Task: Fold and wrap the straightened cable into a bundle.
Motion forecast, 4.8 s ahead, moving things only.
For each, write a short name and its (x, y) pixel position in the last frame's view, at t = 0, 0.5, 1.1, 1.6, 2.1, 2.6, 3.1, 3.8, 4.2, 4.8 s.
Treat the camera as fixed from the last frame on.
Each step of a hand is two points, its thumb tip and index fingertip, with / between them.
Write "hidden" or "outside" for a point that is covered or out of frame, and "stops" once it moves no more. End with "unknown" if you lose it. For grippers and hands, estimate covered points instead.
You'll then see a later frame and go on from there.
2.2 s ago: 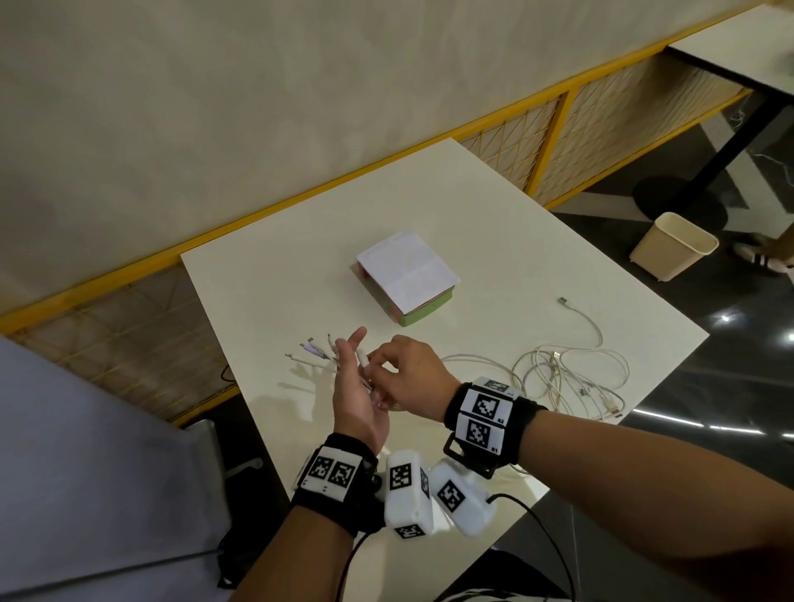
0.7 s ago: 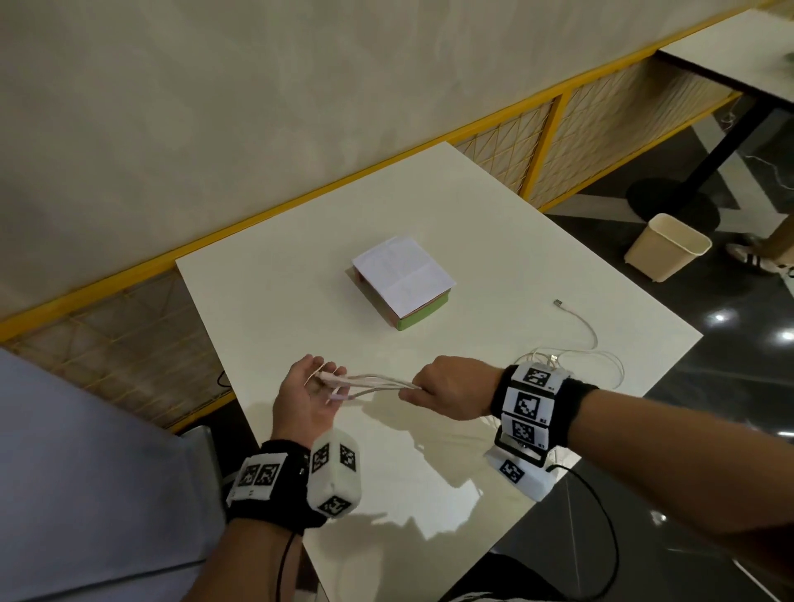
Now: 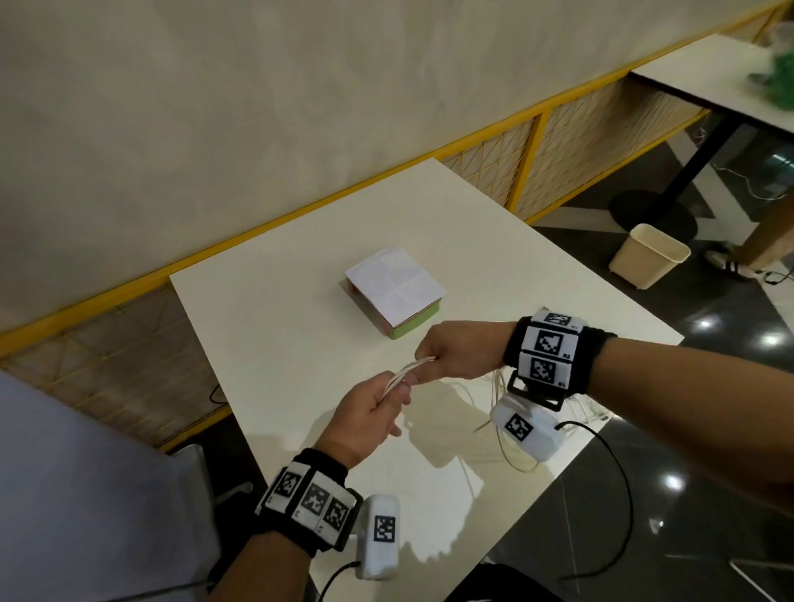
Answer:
white cable bundle: (408, 371) (385, 369) (398, 358) (398, 356) (395, 358) (368, 338) (346, 339) (395, 393) (403, 397) (413, 418)
left hand: (402, 383)/(405, 404) (425, 389)/(406, 383) (449, 390)/(436, 380) (428, 378)/(416, 387) (409, 364)/(405, 395) (388, 332)/(386, 367) (367, 334)/(366, 360) (364, 363)/(399, 397) (432, 411)/(410, 427) (437, 443)/(406, 449)
right hand: (400, 378)/(445, 371) (393, 343)/(420, 350) (395, 307)/(417, 333) (398, 307)/(390, 339) (401, 310)/(398, 339) (391, 445)/(384, 438) (386, 439)/(389, 445) (397, 387)/(414, 382) (417, 383)/(406, 358) (422, 393)/(428, 380)

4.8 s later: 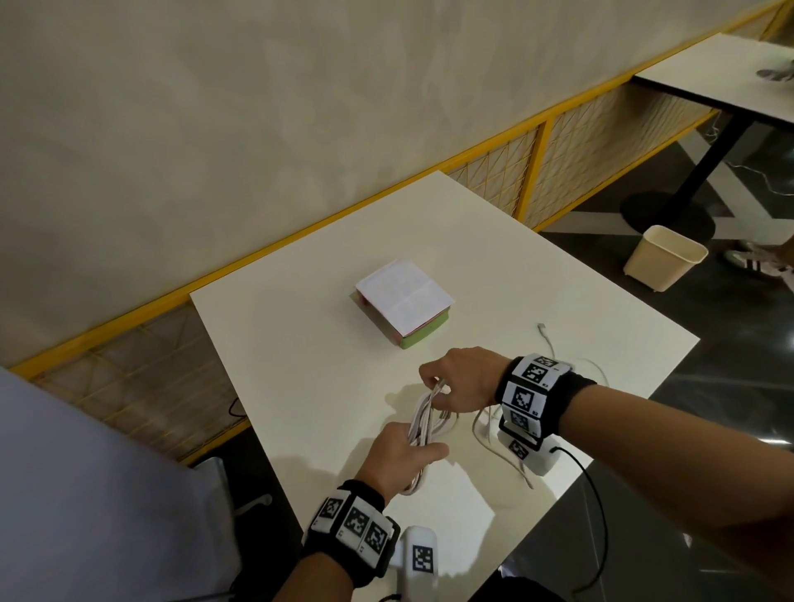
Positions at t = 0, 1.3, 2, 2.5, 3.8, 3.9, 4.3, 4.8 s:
white cable bundle: (423, 425) (418, 398) (411, 382) (408, 375) (354, 351) (338, 348) (332, 367) (362, 383)
left hand: (447, 449)/(416, 455) (462, 419)/(451, 418) (443, 401)/(423, 423) (436, 389)/(427, 402) (380, 340)/(390, 356) (364, 338)/(374, 353) (361, 359)/(355, 390) (399, 399)/(376, 409)
right hand: (431, 400)/(436, 387) (408, 369)/(403, 358) (412, 365)/(393, 368) (411, 359)/(390, 364) (392, 415)/(398, 425) (399, 419)/(420, 433) (431, 435)/(460, 436) (423, 400)/(439, 402)

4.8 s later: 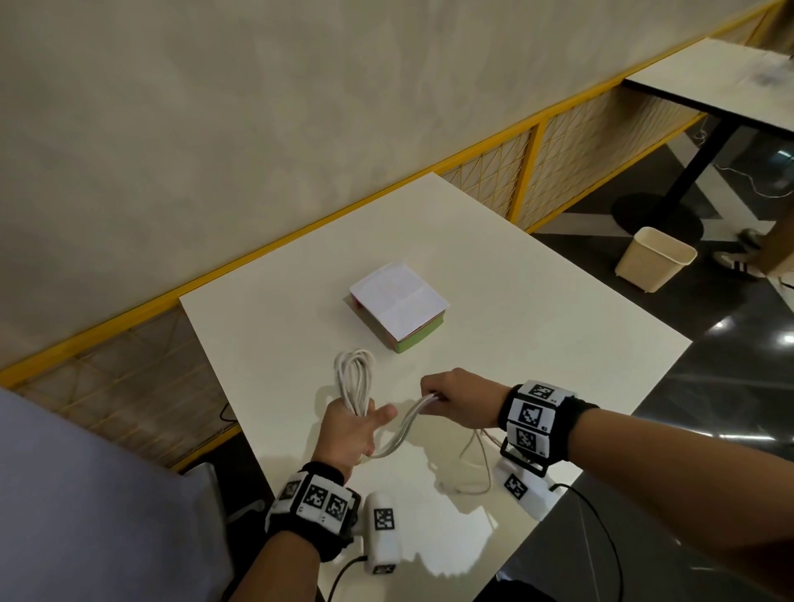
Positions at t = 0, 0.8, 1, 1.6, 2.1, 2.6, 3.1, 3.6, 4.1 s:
white cable bundle: (357, 390) (405, 413) (407, 407) (400, 387) (402, 390) (394, 390) (358, 378) (382, 407) (388, 415)
left hand: (395, 406)/(371, 416) (427, 431)/(421, 449) (428, 419)/(422, 431) (429, 411)/(423, 419) (432, 422)/(435, 418) (419, 395)/(424, 405) (378, 366)/(385, 386) (402, 406)/(406, 422) (404, 415)/(413, 430)
right hand: (419, 407)/(435, 409) (421, 388)/(400, 351) (421, 388)/(408, 379) (412, 376)/(393, 363) (410, 370)/(397, 361) (394, 377)/(389, 361) (404, 449)/(415, 465) (431, 398)/(416, 397) (407, 413)/(385, 390)

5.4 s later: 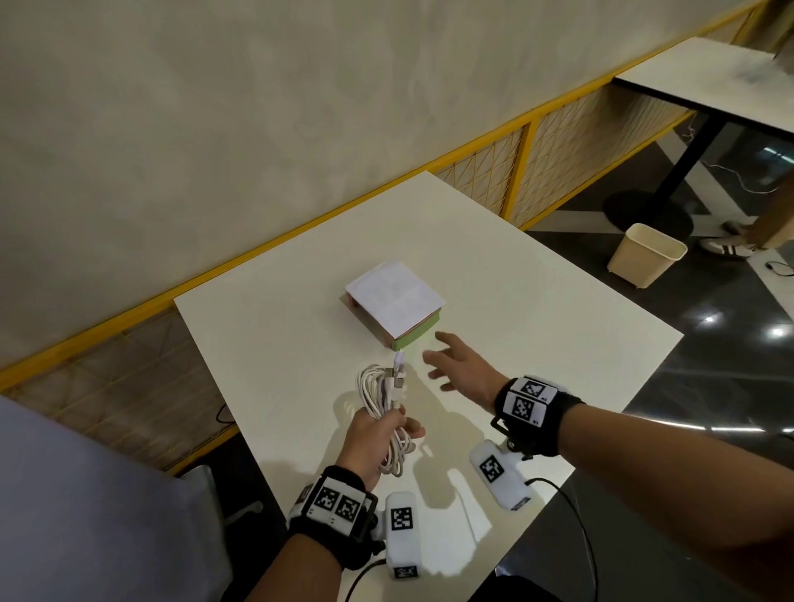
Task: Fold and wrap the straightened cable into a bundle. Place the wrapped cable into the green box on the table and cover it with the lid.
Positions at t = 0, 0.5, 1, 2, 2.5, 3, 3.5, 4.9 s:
white cable bundle: (382, 402) (389, 410) (357, 349) (398, 320) (398, 321) (395, 309) (424, 322) (433, 343)
green box drawer: (417, 330) (417, 330) (417, 330) (439, 328) (447, 337) (448, 307) stops
left hand: (402, 420)/(406, 417) (416, 428)/(409, 433) (358, 368)/(356, 370) (397, 326)/(392, 330) (396, 329)/(390, 333) (406, 323)/(408, 332) (431, 319)/(430, 319) (396, 357)/(411, 327)
right hand: (421, 359)/(437, 330) (366, 394)/(373, 378) (437, 364)/(424, 333) (468, 397)/(449, 364) (489, 413)/(469, 380) (443, 332)/(439, 328) (420, 328)/(417, 339) (449, 339)/(457, 335)

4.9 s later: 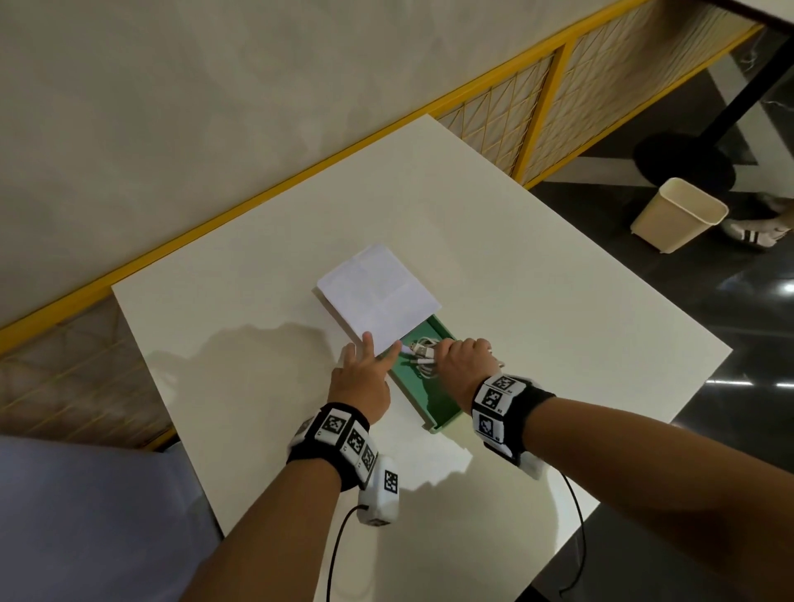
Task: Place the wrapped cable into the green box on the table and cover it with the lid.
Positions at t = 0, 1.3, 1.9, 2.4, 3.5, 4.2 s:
white cable bundle: (423, 356) (408, 349) (405, 350) (417, 353) (409, 337) (409, 337)
green box drawer: (432, 375) (432, 375) (432, 375) (416, 362) (411, 342) (408, 345)
left hand: (376, 378)/(395, 339) (382, 396)/(403, 363) (382, 394)/(390, 349) (370, 380)/(380, 340) (368, 360)/(389, 330) (324, 419)/(339, 388)
right hand: (442, 358)/(453, 350) (411, 364)/(427, 321) (413, 361)/(413, 355) (439, 350)/(440, 329) (450, 299)/(426, 324) (488, 369)/(477, 379)

